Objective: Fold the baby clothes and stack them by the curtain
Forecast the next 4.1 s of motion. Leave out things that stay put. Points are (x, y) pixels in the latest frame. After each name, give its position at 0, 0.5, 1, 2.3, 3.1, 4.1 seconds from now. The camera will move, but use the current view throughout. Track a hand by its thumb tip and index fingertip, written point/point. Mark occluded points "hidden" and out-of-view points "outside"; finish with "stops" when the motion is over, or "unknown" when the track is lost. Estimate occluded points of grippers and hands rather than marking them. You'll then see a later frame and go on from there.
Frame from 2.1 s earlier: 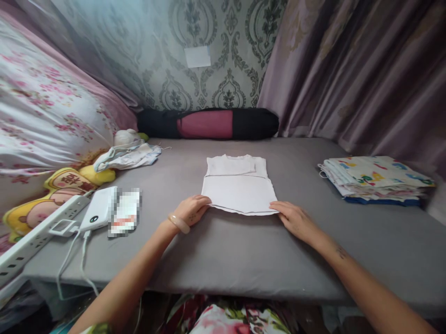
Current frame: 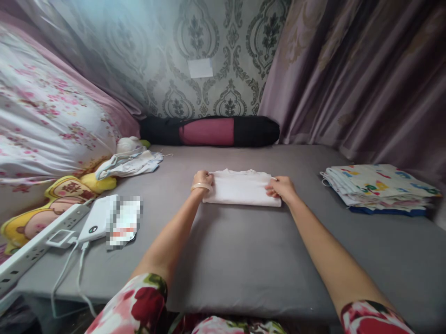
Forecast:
left hand: (211, 177)/(212, 180) (212, 173)/(213, 173) (215, 177)/(213, 172) (239, 183)/(234, 176) (220, 179)/(214, 174) (219, 181)/(215, 175)
right hand: (269, 181)/(268, 181) (268, 179)/(267, 175) (268, 181)/(269, 174) (243, 183)/(242, 176) (261, 181)/(267, 176) (257, 181)/(263, 175)

